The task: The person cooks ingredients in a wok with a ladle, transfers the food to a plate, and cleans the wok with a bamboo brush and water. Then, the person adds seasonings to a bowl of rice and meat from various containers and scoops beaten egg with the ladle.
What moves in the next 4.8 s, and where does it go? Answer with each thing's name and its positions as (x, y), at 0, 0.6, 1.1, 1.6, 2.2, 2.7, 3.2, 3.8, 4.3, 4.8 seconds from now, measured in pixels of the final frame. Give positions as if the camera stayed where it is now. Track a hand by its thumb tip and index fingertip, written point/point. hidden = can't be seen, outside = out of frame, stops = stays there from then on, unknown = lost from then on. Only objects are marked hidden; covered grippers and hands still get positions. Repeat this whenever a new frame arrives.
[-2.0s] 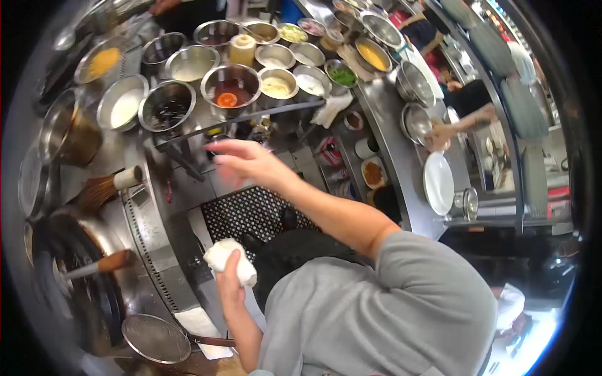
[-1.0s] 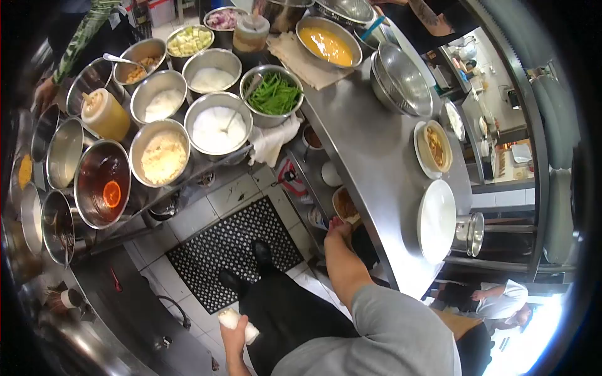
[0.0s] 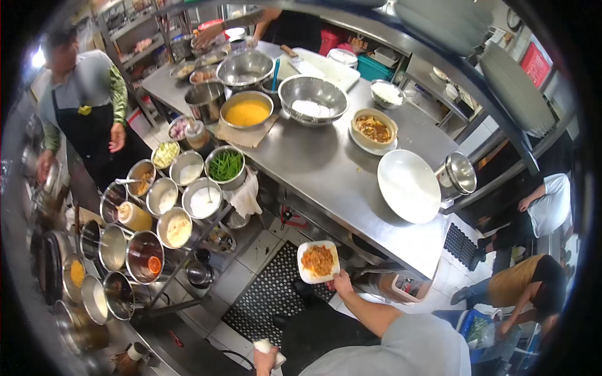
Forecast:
rolled white cloth: (267, 351) (255, 351) (245, 351) (248, 354) (247, 351) (245, 349) (267, 344) (285, 361) (242, 356) outside
square white plate of orange food: (318, 261) (332, 258) (368, 172) (376, 174) (381, 182) (372, 198) (321, 260) (340, 216) stops
left hand: (277, 348)/(264, 344) (263, 345)/(251, 341) (259, 342)/(248, 339) (262, 336)/(251, 332) (263, 327)/(253, 324) (263, 334)/(253, 331) (275, 344)/(265, 344) (290, 356)/(280, 360) (247, 353)/(234, 354) outside
right hand: (335, 275)/(330, 275) (359, 263)/(353, 264) (395, 182)/(387, 188) (403, 183)/(394, 188) (408, 195)/(399, 199) (400, 213)/(392, 215) (338, 274)/(333, 272) (343, 236)/(339, 236) (238, 304)/(236, 301) outside

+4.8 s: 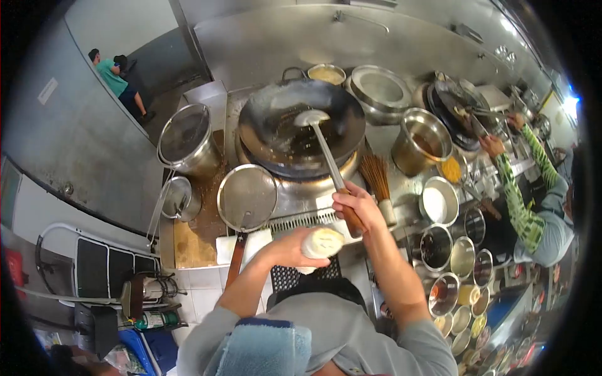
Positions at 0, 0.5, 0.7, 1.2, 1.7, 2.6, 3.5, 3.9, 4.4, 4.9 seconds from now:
rolled white cloth: (320, 246) (330, 169) (331, 163) (275, 267) (263, 250) (240, 280) (242, 281) (228, 283) (243, 265) (154, 231)
steel ladle with wooden handle: (329, 162) hidden hidden hidden (396, 108) (383, 137) (399, 110) (378, 138) (374, 121) (392, 97)
mesh strainer with wooden handle: (246, 201) (246, 201) (246, 201) (246, 201) (246, 201) (241, 201) (240, 201) (209, 190) (219, 181) (170, 127)
left hand: (329, 261)/(333, 238) (323, 180)/(318, 165) (330, 176)/(323, 165) (268, 260)/(276, 241) (257, 248)/(270, 235) (249, 279)/(246, 274) (253, 283)/(245, 277) (237, 287)/(225, 277) (243, 274)/(236, 264) (165, 227)/(163, 219)
right hand: (342, 191)/(337, 184) (361, 84)/(362, 85) (339, 92)/(337, 97) (338, 125)/(334, 128) (389, 116)/(390, 122) (404, 160)/(397, 159) (416, 114)/(403, 109) (401, 151)/(385, 150) (396, 144)/(388, 141) (401, 102)/(397, 102)

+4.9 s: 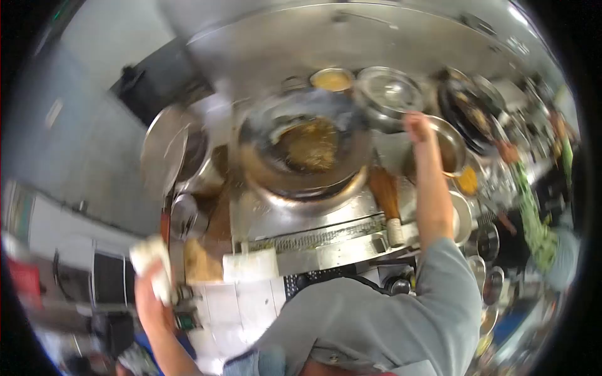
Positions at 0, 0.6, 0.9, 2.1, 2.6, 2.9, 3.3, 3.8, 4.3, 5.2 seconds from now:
rolled white cloth: (153, 266) hidden hidden (237, 207) (234, 219) (238, 214) (231, 212) (255, 236) (246, 244) (238, 236)
steel ladle with wooden handle: (403, 103) (363, 149) (338, 169) (290, 185) (283, 187) (283, 180) (280, 183) (264, 183) (261, 180) (258, 178)
mesh strainer with wooden handle: (167, 155) (183, 151) stops
bamboo wok brush: (387, 202) (387, 202) (387, 202) (376, 108) (304, 149) (313, 141) (307, 146) (363, 86) (365, 81) (330, 129)
left hand: (162, 263)/(162, 253) (212, 200)/(218, 201) (270, 197)/(274, 199) (229, 193)/(244, 196) (227, 206)/(239, 210) (229, 202)/(248, 205) (224, 197)/(240, 209) (250, 243)/(250, 233) (236, 252)/(239, 237) (228, 244)/(232, 229)
right hand: (411, 110)/(406, 111) (394, 195)/(392, 196) (346, 204)/(347, 214) (393, 169)/(395, 136) (321, 151)/(317, 132) (331, 157)/(325, 139) (333, 147)/(329, 138) (386, 108)/(383, 92) (390, 124)/(387, 96) (373, 139)/(368, 117)

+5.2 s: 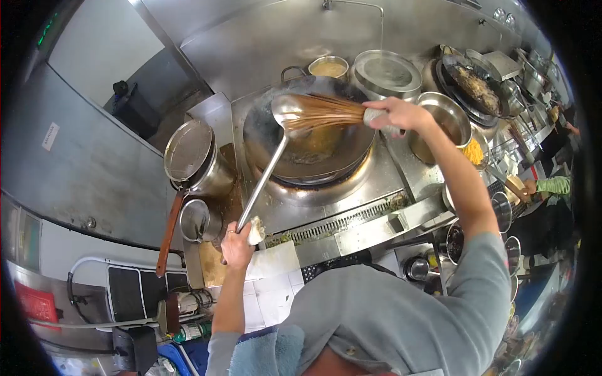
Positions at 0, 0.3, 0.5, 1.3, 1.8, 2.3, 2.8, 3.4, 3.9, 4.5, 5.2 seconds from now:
rolled white cloth: (255, 231) (269, 229) (274, 229) (285, 305) (273, 295) (288, 370) (268, 370) (247, 331) (283, 257) (314, 184) (315, 183)
steel ladle with wooden handle: (267, 172) (269, 166) (266, 163) (272, 249) (272, 247) (268, 250) stops
bamboo wok brush: (335, 113) (339, 58) (357, 70) (295, 128) (323, 136) hidden hidden (300, 147) (328, 126) (287, 137) (293, 131)
left hand: (245, 241)/(248, 224) (265, 239)/(261, 222) (279, 234)/(273, 222) (291, 310)/(278, 299) (284, 299)/(271, 293) (280, 370)/(274, 352) (253, 375)/(248, 359) (241, 334)/(243, 312) (282, 246)/(290, 238) (308, 165)/(319, 174) (314, 168)/(320, 170)
right hand: (381, 117)/(372, 96) (377, 98)/(370, 74) (385, 95)/(380, 72) (319, 136)/(311, 121) (317, 142)/(316, 139) (259, 234)/(258, 231) (250, 226)/(250, 221) (314, 151)/(314, 139) (352, 130)/(342, 113) (312, 150)/(307, 135) (315, 146)/(311, 131)

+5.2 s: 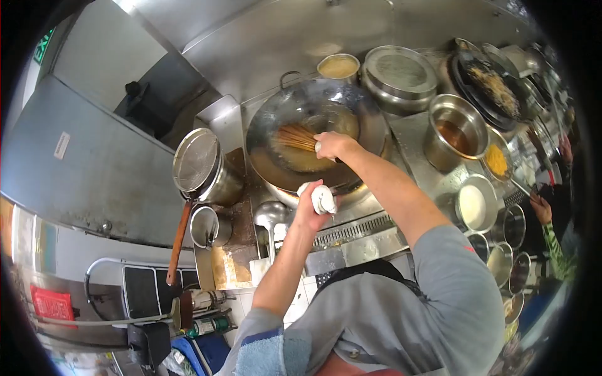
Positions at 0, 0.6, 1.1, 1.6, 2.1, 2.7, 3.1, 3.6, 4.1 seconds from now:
rolled white cloth: (320, 197) (280, 203) (288, 214) (313, 200) (317, 195) stops
bamboo wok brush: (299, 140) (379, 199) (411, 218) (380, 159) (338, 147) (312, 128) (327, 132) (317, 107) (308, 113)
large black wok: (317, 134) (290, 131) (283, 131) (302, 138) stops
left hand: (319, 182)/(325, 183) (283, 195)/(283, 193) (294, 209)/(292, 206) (310, 190)/(315, 190) (316, 185)/(316, 185) (317, 188)/(319, 187) stops
right hand: (321, 156)/(318, 139) (383, 233)/(387, 212) (407, 256)/(418, 231) (402, 209)/(409, 176) (359, 140)/(348, 124) (340, 133)/(332, 117) (356, 133)/(346, 117) (337, 115)/(332, 101) (318, 122)/(315, 106)

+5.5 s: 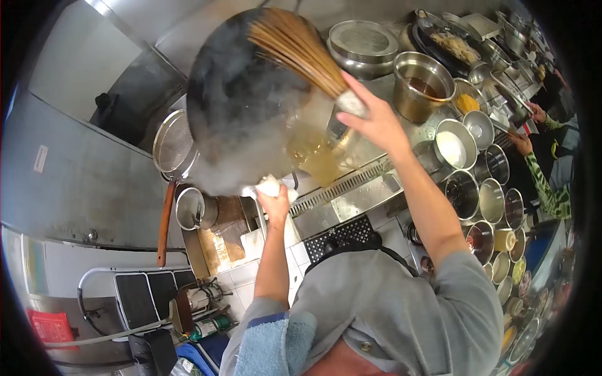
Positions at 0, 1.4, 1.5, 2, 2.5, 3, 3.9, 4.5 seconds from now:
rolled white cloth: (271, 189) (300, 154) (296, 153) (290, 151) (314, 149) (308, 152) (308, 147) (311, 147)
bamboo wok brush: (306, 59) outside hidden (278, 125) (286, 129) (307, 121) (300, 129) (331, 73)
large black wok: (263, 94) (283, 104) (282, 105) (273, 101) (266, 104) (261, 113) (262, 110) (271, 102)
left hand: (283, 183)/(272, 179) (296, 145)/(301, 145) (294, 143)/(299, 142) (286, 138)/(289, 140) (318, 161)/(299, 137) (312, 167)/(295, 143) (312, 163)/(298, 144) (313, 158)/(299, 139)

